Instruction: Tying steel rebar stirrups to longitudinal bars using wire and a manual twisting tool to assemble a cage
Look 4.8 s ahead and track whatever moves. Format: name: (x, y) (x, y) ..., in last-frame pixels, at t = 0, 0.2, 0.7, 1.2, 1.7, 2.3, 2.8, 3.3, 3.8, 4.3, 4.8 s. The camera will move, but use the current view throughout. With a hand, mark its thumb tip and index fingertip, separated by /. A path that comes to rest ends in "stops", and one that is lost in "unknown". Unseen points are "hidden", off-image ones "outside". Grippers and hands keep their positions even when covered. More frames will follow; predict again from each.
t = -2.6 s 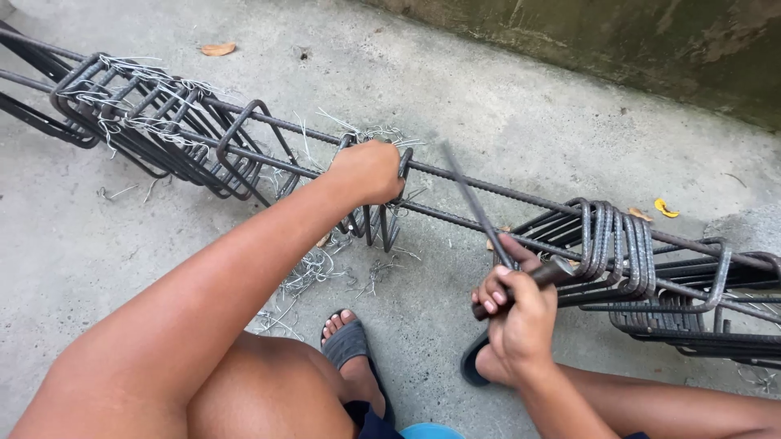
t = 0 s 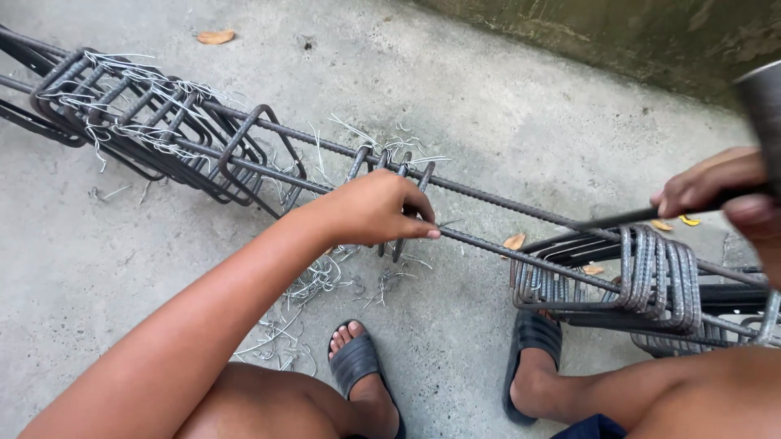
T-shaped steel twisting tool: hidden (631, 236) (626, 260) (573, 215) (547, 226) (542, 228) (558, 194) (537, 222) (534, 239) (525, 256) (528, 243)
rectangular rebar stirrup: (415, 205) (415, 208) (415, 209) (410, 209) (412, 210) (407, 223) (409, 225) (411, 225) (423, 200) stops
left hand: (431, 235)/(429, 226) (439, 235)/(423, 193) (441, 236)/(430, 149) (440, 232)/(427, 152) (444, 231)/(437, 154) (441, 226)/(448, 159) (443, 224)/(441, 159) (451, 228)/(447, 161) (450, 234)/(444, 158) stops

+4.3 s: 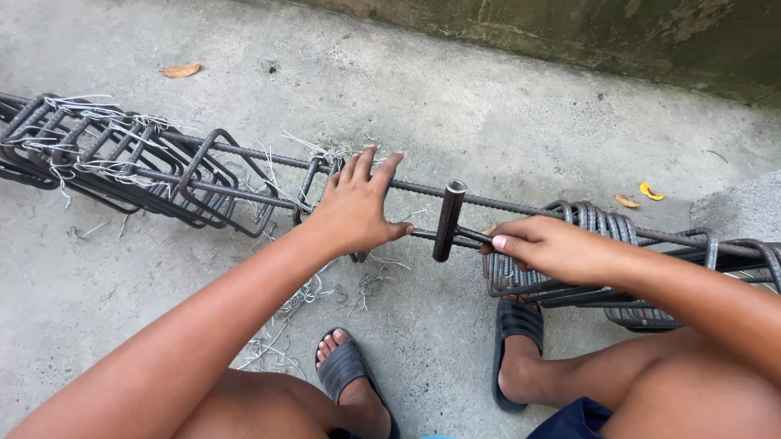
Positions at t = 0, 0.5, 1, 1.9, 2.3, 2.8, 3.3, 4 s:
T-shaped steel twisting tool: (482, 238) (479, 225) (481, 229) (471, 235) (529, 232) (553, 251) (505, 226) (476, 246)
rectangular rebar stirrup: (382, 199) (383, 202) (387, 203) (384, 209) (387, 215) (386, 209) (392, 212) (391, 216)
left hand: (412, 229)/(397, 152) (413, 228)/(399, 154) (398, 229)/(394, 169) (401, 230)/(393, 166) (390, 202)/(388, 189) (392, 229)/(395, 225) (396, 231)/(396, 235) (399, 231)/(384, 231)
right hand: (501, 235)/(490, 243) (496, 230)/(486, 234) (499, 236)/(490, 242) (489, 241)/(479, 242) (547, 241)/(531, 237) (578, 265)/(558, 250) (531, 245)/(513, 233) (498, 259)/(479, 249)

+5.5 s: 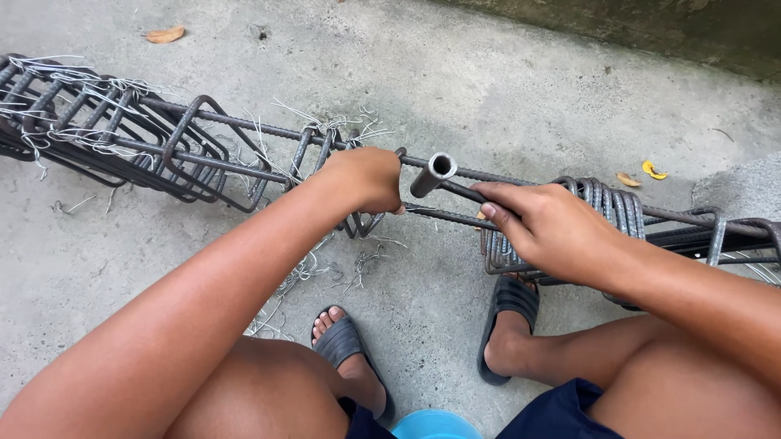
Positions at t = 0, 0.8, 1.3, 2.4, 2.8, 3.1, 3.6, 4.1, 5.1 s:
T-shaped steel twisting tool: (470, 195) (464, 220) (476, 195) (461, 213) (456, 227) (460, 222) (478, 192) (484, 195) (491, 189)
left hand: (401, 211)/(377, 200) (399, 207)/(379, 197) (399, 205)/(376, 192) (400, 200)/(379, 187) (399, 204)/(379, 189) (401, 205)/(381, 190) (405, 207)/(382, 189) (401, 206)/(381, 196) (401, 211)/(383, 215)
right hand: (494, 211)/(473, 196) (491, 227)/(476, 212) (501, 213)/(485, 190) (485, 220)/(472, 201) (488, 233)/(467, 208) (488, 231)/(473, 209) (499, 208)/(486, 193) (512, 209)/(501, 198) (508, 200)/(494, 188)

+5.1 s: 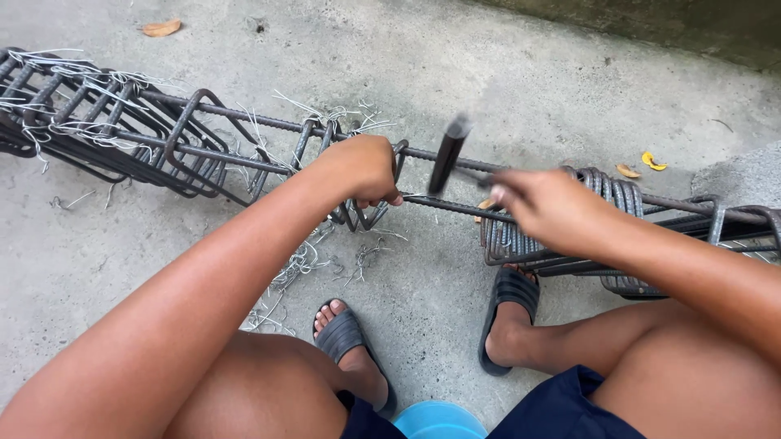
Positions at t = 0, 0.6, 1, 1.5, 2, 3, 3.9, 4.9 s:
T-shaped steel twisting tool: (486, 178) (450, 218) (432, 207) (534, 133) (509, 135) (455, 138) (421, 114) (456, 140)
rectangular rebar stirrup: (392, 180) (380, 179) (380, 179) (384, 180) (376, 185) (366, 182) stops
left hand: (396, 202)/(378, 207) (369, 177)/(368, 138) (362, 212)/(375, 154) (400, 159)/(366, 168) (384, 161)/(360, 174) (355, 132)/(350, 132) (344, 137)/(355, 137) (347, 144)/(361, 124)
right hand: (502, 188)/(489, 177) (472, 221)/(454, 206) (449, 213)/(439, 198) (520, 112)/(499, 116) (500, 134)/(492, 118) (459, 141)/(446, 132) (421, 114)/(419, 109) (455, 139)/(446, 135)

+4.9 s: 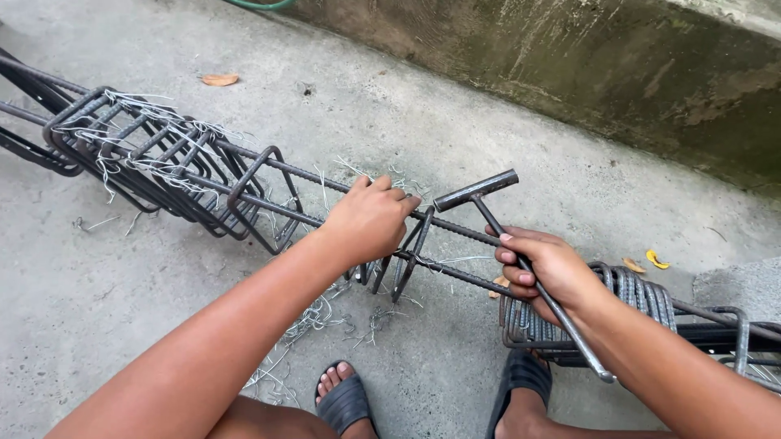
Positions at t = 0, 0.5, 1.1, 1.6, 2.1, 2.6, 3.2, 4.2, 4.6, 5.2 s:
T-shaped steel twisting tool: (503, 234) (501, 227) (484, 221) (508, 221) (570, 243) (579, 319) (591, 312) (543, 278) (528, 259) (513, 238)
left hand: (397, 218)/(412, 202) (400, 222)/(421, 205) (397, 219)/(417, 201) (370, 191)/(383, 179) (322, 216)/(331, 203) (418, 284)/(436, 267) (427, 279)/(423, 269) (420, 269)/(428, 258) (412, 259)/(430, 247) (412, 255)/(421, 251)
right hand: (505, 234)/(492, 226) (497, 221)/(486, 216) (478, 219)/(473, 216) (507, 216)/(495, 210) (578, 266)/(561, 237) (587, 340)/(562, 310) (595, 333)/(575, 300) (552, 300)/(540, 270) (539, 284)/(523, 257) (526, 261)/(516, 237)

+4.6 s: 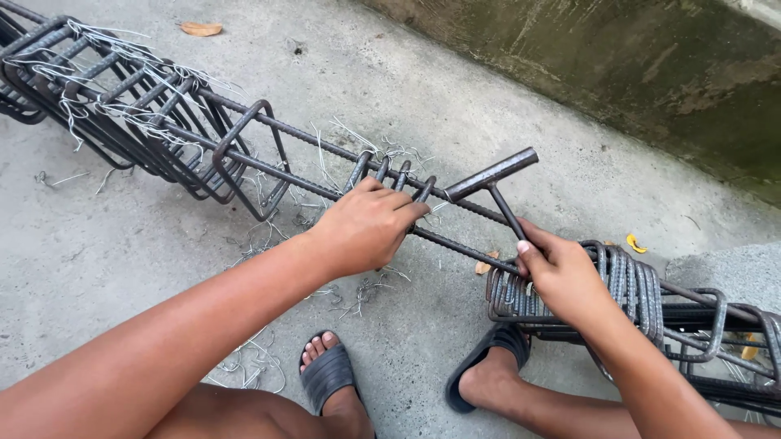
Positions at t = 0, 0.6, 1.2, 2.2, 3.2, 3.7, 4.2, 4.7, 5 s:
T-shaped steel twisting tool: (515, 226) (502, 203) (479, 192) (619, 179) (634, 196) (643, 204) (608, 204) (581, 195) (587, 184)
rectangular rebar stirrup: (416, 210) (410, 212) (402, 216) (397, 220) (413, 224) (409, 225) (409, 225) (405, 227) (402, 222)
left hand: (402, 221)/(420, 209) (402, 217)/(411, 215) (401, 213)/(403, 212) (381, 190)/(419, 182) (413, 238)/(422, 231) (399, 273)/(415, 239) (386, 306)/(428, 260) (354, 281)/(392, 246) (351, 278)/(379, 243)
right hand: (525, 250)/(510, 224) (514, 225)/(505, 203) (489, 214)/(482, 193) (640, 203)/(634, 178) (657, 221)/(649, 206) (665, 228)/(657, 211) (638, 225)/(630, 210) (608, 215)/(602, 199) (615, 209)/(607, 194)

